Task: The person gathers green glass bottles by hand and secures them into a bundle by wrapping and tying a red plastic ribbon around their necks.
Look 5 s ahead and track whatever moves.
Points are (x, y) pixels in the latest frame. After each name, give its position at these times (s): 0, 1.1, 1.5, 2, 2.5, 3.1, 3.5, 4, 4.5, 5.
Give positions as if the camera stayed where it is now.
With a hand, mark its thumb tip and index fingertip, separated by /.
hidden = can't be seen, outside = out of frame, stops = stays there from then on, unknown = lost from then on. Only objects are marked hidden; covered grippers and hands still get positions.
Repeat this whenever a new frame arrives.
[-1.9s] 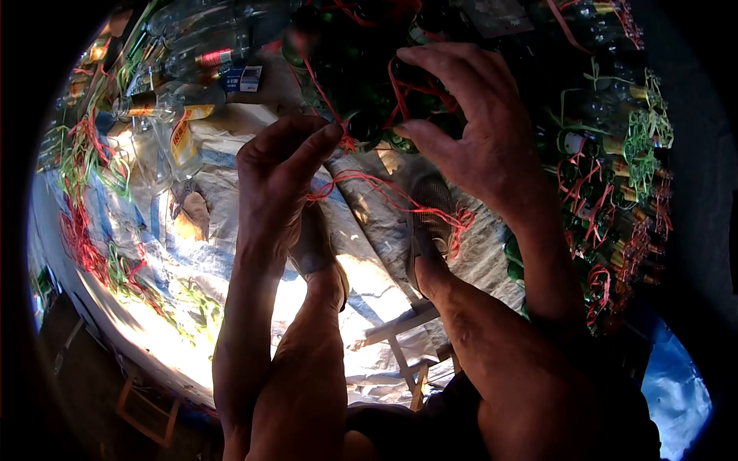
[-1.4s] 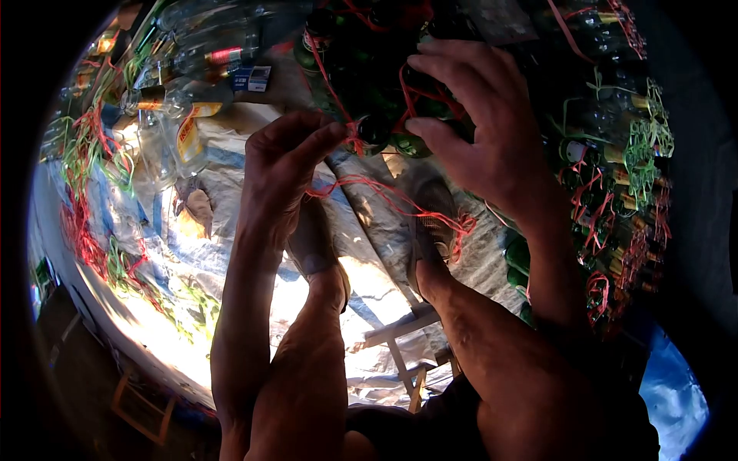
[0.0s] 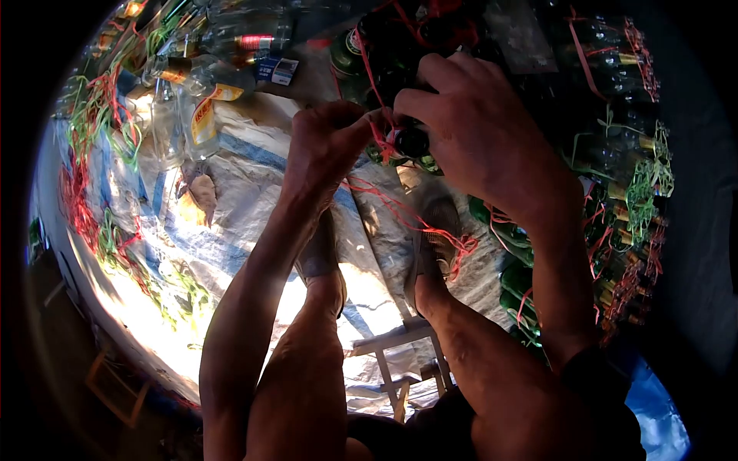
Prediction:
red plastic ribbon: (378, 129) (410, 119) (421, 117) (422, 114) (417, 107) (406, 112) (397, 113) (392, 114) (386, 111) (384, 108)
bundle of green glass bottles: (406, 71) (406, 71) (406, 71) (406, 71) (406, 71) (406, 71) (406, 71) (406, 71) (406, 71) (432, 81)
left hand: (385, 116)/(376, 124) (404, 118)/(397, 119) (410, 115)/(407, 116) (411, 114)/(410, 114) (411, 109)/(406, 111) (388, 108)/(387, 109) (383, 112)/(382, 114) (380, 106)/(382, 109) (372, 104)/(367, 93) (372, 95)/(367, 60)
right hand: (443, 118)/(410, 107) (458, 115)/(470, 110) (491, 99)/(489, 84) (500, 90)/(498, 77) (487, 73)/(480, 59) (490, 88)/(473, 68) (465, 109)/(470, 74) (452, 110)/(448, 75) (461, 159)/(481, 116) (450, 164)/(469, 137)

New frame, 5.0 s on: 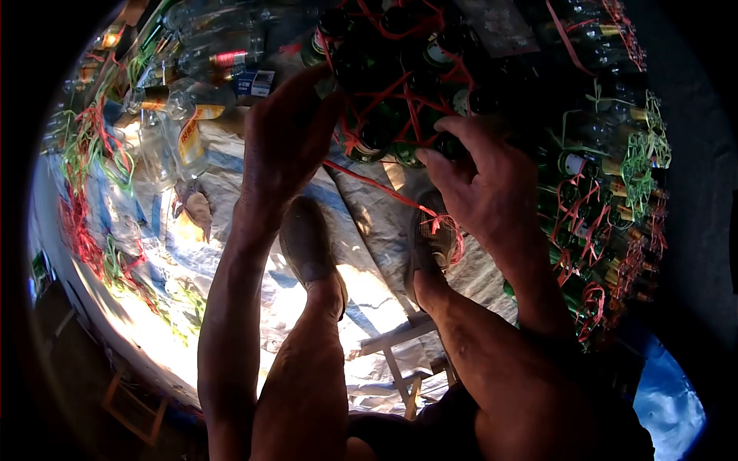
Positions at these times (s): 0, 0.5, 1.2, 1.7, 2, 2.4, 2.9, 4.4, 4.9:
red plastic ribbon: (352, 109) (346, 106) (402, 194) (401, 194) (394, 193) (376, 190) (360, 186) (347, 132) (336, 179)
bundle of green glass bottles: (394, 76) (392, 75) (395, 78) (395, 78) (376, 57) stops
left hand: (338, 98)/(330, 65) (341, 102)/(334, 66) (385, 142)/(371, 110) (387, 136)/(375, 107) (383, 131)/(376, 102) (362, 123)/(360, 96) (341, 120)/(341, 93) (356, 46)/(348, 44) (315, 105)/(311, 92)
right hand: (424, 157)/(441, 127) (428, 157)/(445, 125) (488, 114)/(480, 82) (461, 130)/(475, 78) (431, 124)/(443, 62) (405, 118)/(418, 54) (385, 115)/(404, 53) stops

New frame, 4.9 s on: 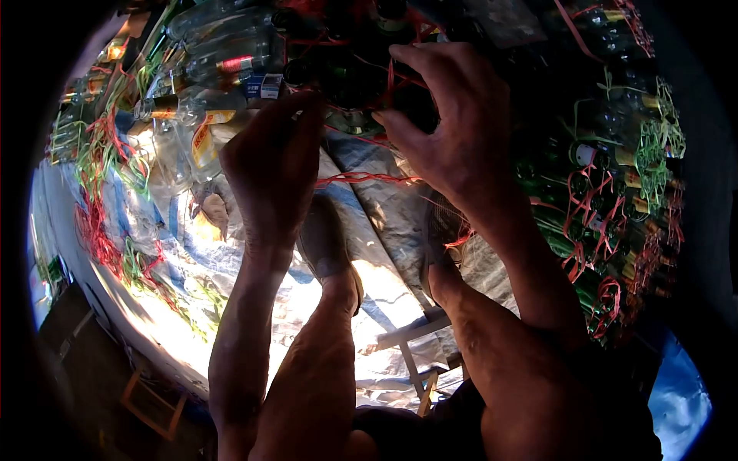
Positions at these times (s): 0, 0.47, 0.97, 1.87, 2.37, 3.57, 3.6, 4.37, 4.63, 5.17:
red plastic ribbon: (340, 177) (334, 104) (338, 97) (328, 87) (339, 84) (350, 65) (350, 65) (347, 59) (346, 63) (346, 70)
left hand: (316, 107)/(311, 94) (325, 112)/(324, 106) (329, 103)/(327, 100) (330, 87)/(335, 103) (335, 87)/(342, 92) (341, 80)/(351, 78) (340, 79)/(350, 78) (339, 75)/(348, 70) (337, 86)/(341, 81) (334, 102)/(339, 99)
right hand: (390, 113)/(396, 54) (386, 114)/(395, 52) (389, 73)/(349, 56) (387, 79)/(341, 81) (388, 57)/(360, 50) outside outside outside stops

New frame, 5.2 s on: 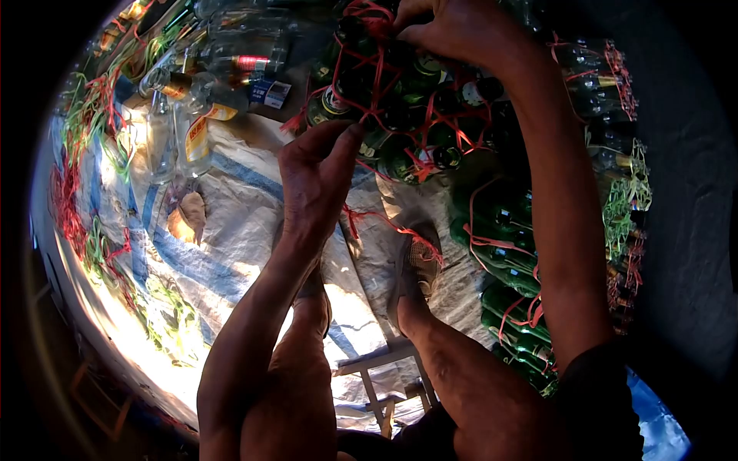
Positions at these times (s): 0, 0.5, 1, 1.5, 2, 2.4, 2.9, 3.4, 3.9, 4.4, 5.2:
red plastic ribbon: (376, 101) (359, 116) (349, 119) (339, 107) (338, 109) (340, 113) (339, 140) (325, 187) (350, 118) (391, 94) (414, 91)
left hand: (358, 129)/(360, 127) (344, 133)/(345, 130) (334, 141)/(332, 129) (322, 127)/(325, 117) (321, 126)/(323, 115) (325, 124)/(326, 118) (326, 150)/(330, 157) (300, 191)/(313, 191) (334, 118)/(368, 89) (359, 102)/(372, 87) (372, 97)/(380, 86)
right hand: (410, 31)/(403, 27) (398, 124)/(413, 89) (397, 133)/(411, 99) (441, 167)/(470, 132) (416, 168)/(445, 141) (422, 169)/(448, 142) (350, 172)/(346, 153) (338, 138)/(332, 153) (352, 143)/(355, 148) (397, 95)/(388, 110) (445, 89)/(436, 104)

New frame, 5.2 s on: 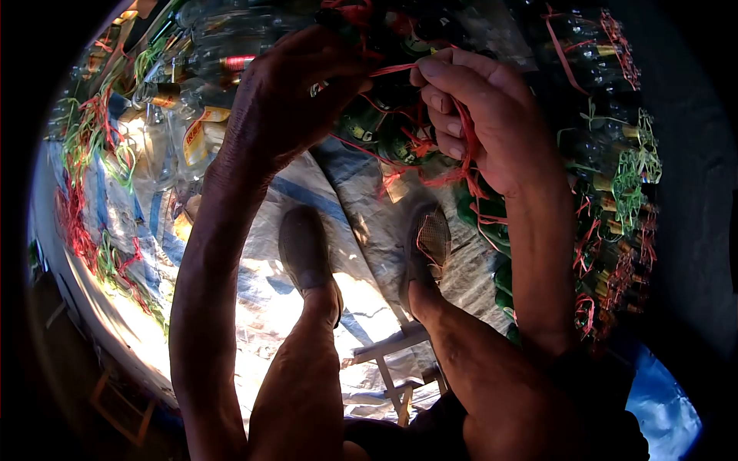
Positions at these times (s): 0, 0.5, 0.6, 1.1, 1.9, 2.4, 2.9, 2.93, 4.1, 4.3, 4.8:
red plastic ribbon: (394, 69) (391, 58) (388, 58) (392, 61) (412, 75) (417, 75) (401, 70) (397, 71) (403, 68) (406, 67) (401, 62)
left hand: (354, 81)/(361, 68) (359, 77)/(359, 64) (357, 75)/(360, 62) (358, 75)/(358, 62) (367, 77)/(367, 62) (365, 80)/(367, 65) (369, 77)/(374, 63) (370, 77)/(375, 63) (373, 80)/(369, 64) (372, 79)/(368, 63) (364, 81)/(363, 70)
right hand: (424, 62)/(418, 80) (414, 60)/(416, 70) (411, 61)/(416, 70) (422, 61)/(430, 61) (449, 80)/(460, 58) (457, 94)/(440, 41) (419, 73)/(401, 44) (417, 74)/(398, 46) (460, 76)/(384, 42) (458, 77)/(383, 39) (448, 71)/(383, 19)

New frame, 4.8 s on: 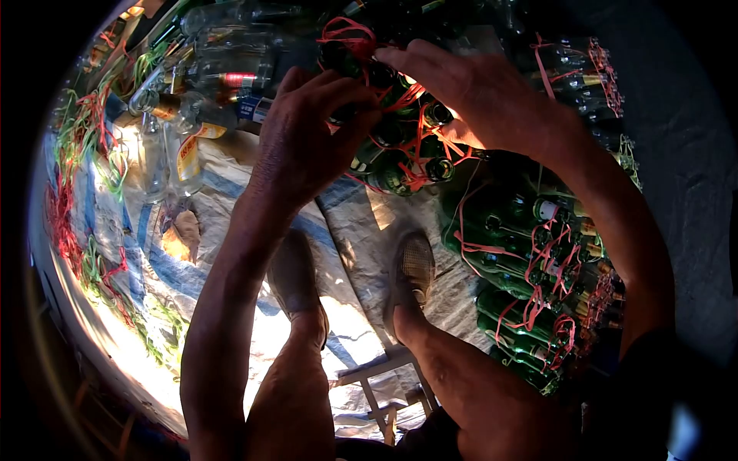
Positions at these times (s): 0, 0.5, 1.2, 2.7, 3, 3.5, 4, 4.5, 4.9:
red plastic ribbon: (401, 99) (397, 96) (394, 105) (406, 105) (406, 111) (419, 102) (453, 96) (437, 63) (436, 62)
right hand: (443, 108)/(388, 56) (442, 102)/(396, 59) (425, 99)/(427, 96) (436, 126)/(436, 131) (440, 130)/(437, 127) (467, 113)/(464, 110) (544, 88)/(507, 67) (555, 39)/(531, 15) (529, 69)/(505, 42)

